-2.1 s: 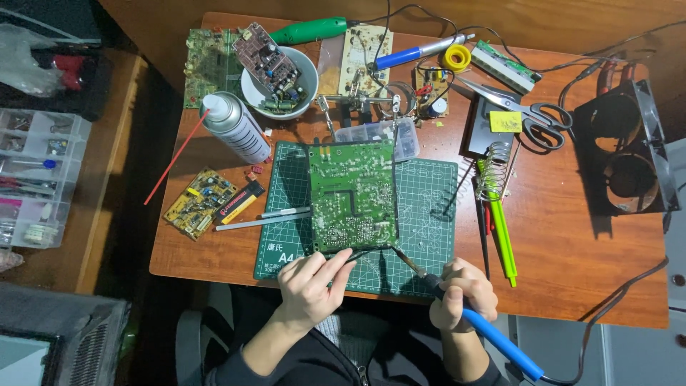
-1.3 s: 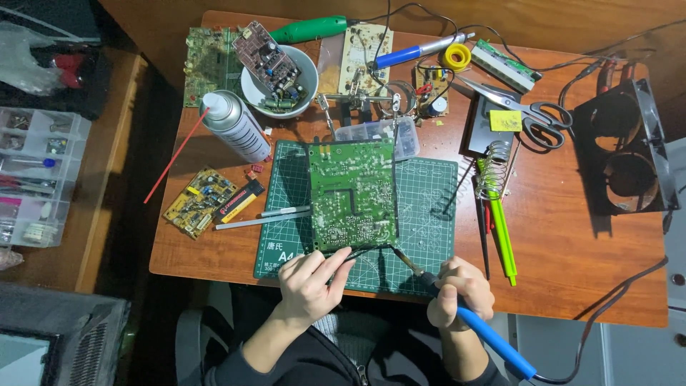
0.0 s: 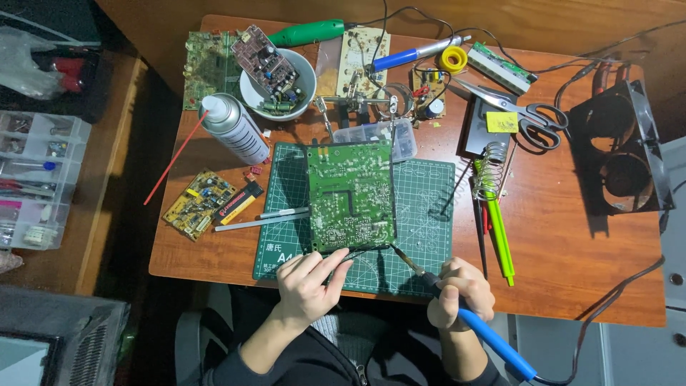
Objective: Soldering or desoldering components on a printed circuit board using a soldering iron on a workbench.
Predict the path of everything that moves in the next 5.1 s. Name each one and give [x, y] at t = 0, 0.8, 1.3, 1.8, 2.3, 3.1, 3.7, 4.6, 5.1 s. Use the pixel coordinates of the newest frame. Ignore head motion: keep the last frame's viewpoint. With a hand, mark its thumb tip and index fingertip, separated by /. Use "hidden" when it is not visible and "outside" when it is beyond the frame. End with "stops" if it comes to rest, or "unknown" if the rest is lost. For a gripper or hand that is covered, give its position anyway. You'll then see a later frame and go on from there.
black tweezers: [354, 253] [353, 253] [352, 254] [352, 254] [353, 254] [354, 254] [353, 258] [349, 266] [349, 266]
left hand: [351, 260]/[347, 250] [350, 260]/[347, 250] [350, 260]/[347, 250] [349, 260]/[347, 250] [350, 260]/[347, 250] [350, 260]/[347, 250] [352, 265]/[348, 255] [338, 248]/[323, 224] [344, 242]/[317, 195]

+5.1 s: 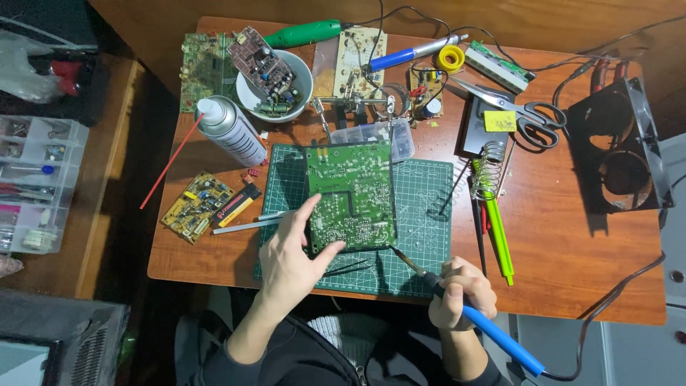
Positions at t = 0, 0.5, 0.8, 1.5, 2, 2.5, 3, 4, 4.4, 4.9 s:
left hand: [342, 243]/[314, 197] [346, 247]/[325, 206] [346, 247]/[326, 209] [345, 246]/[328, 210] [345, 247]/[328, 210] [345, 247]/[328, 210] stops

